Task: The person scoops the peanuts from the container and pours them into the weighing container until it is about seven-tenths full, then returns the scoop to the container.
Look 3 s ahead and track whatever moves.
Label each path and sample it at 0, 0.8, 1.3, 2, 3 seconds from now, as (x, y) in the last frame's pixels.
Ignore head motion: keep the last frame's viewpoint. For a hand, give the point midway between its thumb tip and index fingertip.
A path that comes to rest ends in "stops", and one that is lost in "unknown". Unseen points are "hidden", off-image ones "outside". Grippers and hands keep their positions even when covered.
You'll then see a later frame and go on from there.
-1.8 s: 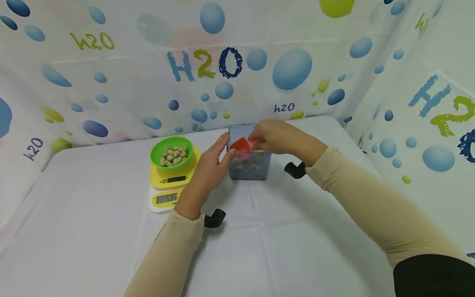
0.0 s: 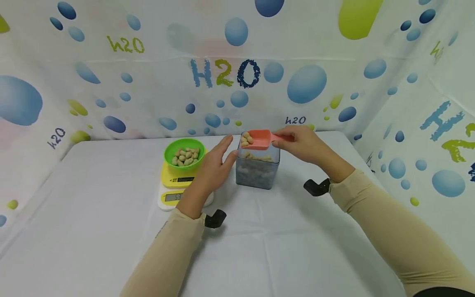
pink plastic scoop: (259, 139) (208, 140) (203, 146) (206, 142) (257, 149)
scoopful of peanuts: (246, 139) (195, 140) (192, 148) hidden hidden
left hand: (229, 143) (166, 146) (166, 153) (165, 153) (230, 150)
right hand: (266, 140) (213, 141) (205, 147) (211, 144) (262, 148)

